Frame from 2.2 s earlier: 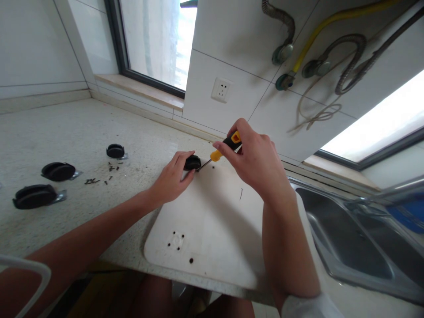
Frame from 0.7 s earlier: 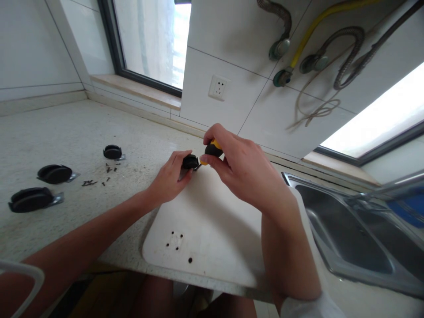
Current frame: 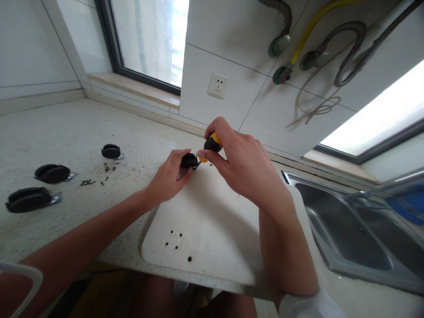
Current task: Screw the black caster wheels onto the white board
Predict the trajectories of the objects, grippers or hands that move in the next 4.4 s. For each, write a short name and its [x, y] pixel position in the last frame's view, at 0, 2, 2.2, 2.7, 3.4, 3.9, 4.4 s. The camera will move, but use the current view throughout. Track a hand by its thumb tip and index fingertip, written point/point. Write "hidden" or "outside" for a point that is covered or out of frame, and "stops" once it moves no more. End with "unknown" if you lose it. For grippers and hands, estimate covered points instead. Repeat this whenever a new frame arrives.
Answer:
yellow and black screwdriver: [209, 148] [218, 150] [217, 151] [218, 152] [217, 153] [217, 152] [208, 157]
left hand: [188, 167]/[192, 153] [120, 166]/[112, 163] [115, 167]/[116, 164] [121, 165]/[124, 162] [125, 161]/[129, 157] [130, 161]/[130, 161] [160, 140]/[159, 138]
right hand: [205, 150]/[207, 142] [220, 150]/[230, 156] [220, 150]/[229, 156] [220, 150]/[230, 156] [220, 150]/[229, 156] [220, 150]/[230, 156] [214, 155]/[225, 156]

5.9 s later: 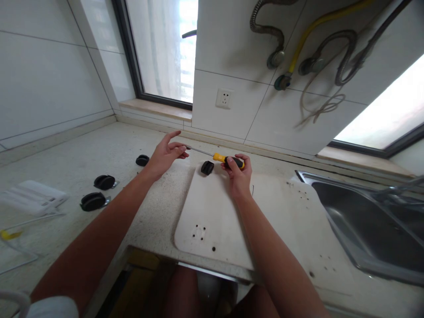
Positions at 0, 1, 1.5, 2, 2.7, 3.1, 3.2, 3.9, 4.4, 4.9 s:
yellow and black screwdriver: [222, 159] [241, 147] [204, 126] [204, 134] [207, 134] [208, 134] [208, 134] [208, 135] [199, 139] [204, 140]
small dark screw: [188, 148] [202, 131] [194, 157] [198, 166] [196, 168] stops
left hand: [188, 148]/[181, 133] [215, 182]/[221, 170] [221, 187]/[224, 178] [222, 187]/[225, 182] stops
right hand: [228, 157]/[237, 157] [254, 138]/[257, 147] [191, 114]/[204, 117] [192, 122]/[202, 123] [197, 120]/[207, 122] [198, 120]/[208, 121] [198, 119]/[208, 122] [198, 120]/[207, 121] [190, 122]/[199, 129] [197, 119]/[199, 122]

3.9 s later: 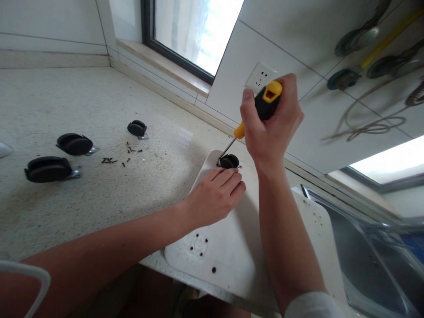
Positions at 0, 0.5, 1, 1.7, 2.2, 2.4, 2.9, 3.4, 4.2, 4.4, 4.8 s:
yellow and black screwdriver: [251, 118] [242, 121] [245, 124] [246, 123] [247, 125] [249, 132] [250, 130] [250, 134] [250, 131] stops
right hand: [249, 89]/[258, 96] [244, 84]/[246, 105] [255, 85]/[246, 93] [254, 94]/[246, 83] [251, 100]/[246, 81] [247, 102]/[243, 86] [255, 103]/[252, 88] [254, 108]/[250, 102] [244, 125]/[251, 112] [240, 119]/[256, 121] [241, 124]/[254, 116]

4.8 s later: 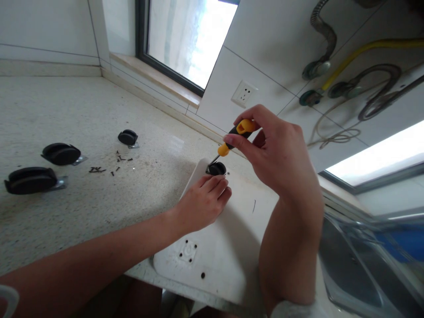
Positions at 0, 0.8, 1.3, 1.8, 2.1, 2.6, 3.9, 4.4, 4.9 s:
yellow and black screwdriver: [231, 141] [231, 144] [230, 141] [231, 143] [232, 138] [223, 139] [217, 138] stops
small dark screw: hidden hidden hidden hidden hidden hidden [172, 141] [179, 137] [180, 134]
left hand: [224, 197]/[226, 191] [223, 196]/[227, 191] [222, 197]/[227, 191] [221, 197]/[227, 191] [223, 197]/[227, 191] [192, 140]/[191, 140] [176, 141]/[172, 139] [183, 140]/[177, 135] [186, 138]/[179, 132]
right hand: [224, 136]/[235, 130] [232, 141]/[224, 125] [232, 139]/[223, 126] [230, 143]/[225, 127] [227, 126]/[239, 121] [238, 125]/[237, 136] [235, 130]/[230, 135] stops

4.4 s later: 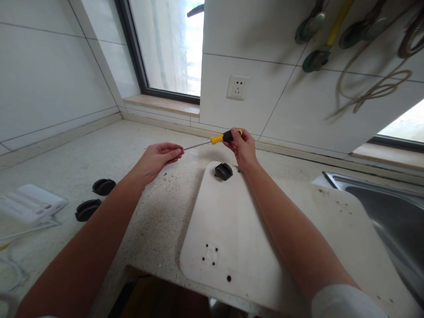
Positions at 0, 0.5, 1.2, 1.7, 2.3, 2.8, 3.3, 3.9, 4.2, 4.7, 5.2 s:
yellow and black screwdriver: [219, 139] [219, 139] [246, 122] [254, 124] [209, 146] [214, 140] [217, 137] [215, 140] [216, 138] [213, 156] [217, 165]
small dark screw: [182, 150] [182, 147] [202, 133] [232, 170] hidden hidden hidden hidden hidden hidden hidden
left hand: [185, 152]/[181, 148] [188, 149]/[182, 145] [223, 174]/[225, 164] [211, 170]/[219, 162] [211, 174]/[218, 173] [209, 173]/[220, 166] [209, 172]/[220, 166] [210, 173]/[220, 166] [210, 173]/[220, 166] [210, 175]/[219, 170] [211, 173]/[219, 166]
right hand: [233, 127]/[233, 132] [232, 125]/[234, 134] [268, 102]/[265, 117] [238, 93]/[258, 103] [187, 144]/[199, 136] [195, 129]/[207, 125] [203, 117]/[216, 120] [199, 122]/[212, 124] [204, 125]/[209, 129] [201, 139]/[209, 151] [203, 153]/[215, 158]

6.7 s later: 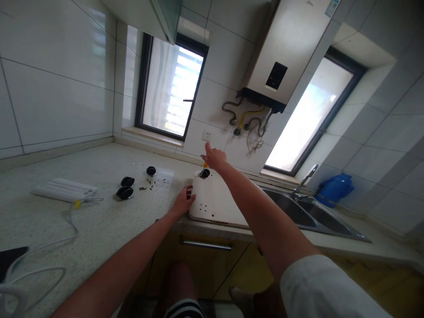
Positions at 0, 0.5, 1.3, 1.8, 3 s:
right hand: [202, 160]/[206, 154] [198, 156]/[199, 147] [201, 159]/[199, 155] [206, 154]/[199, 148] [204, 161]/[201, 155]

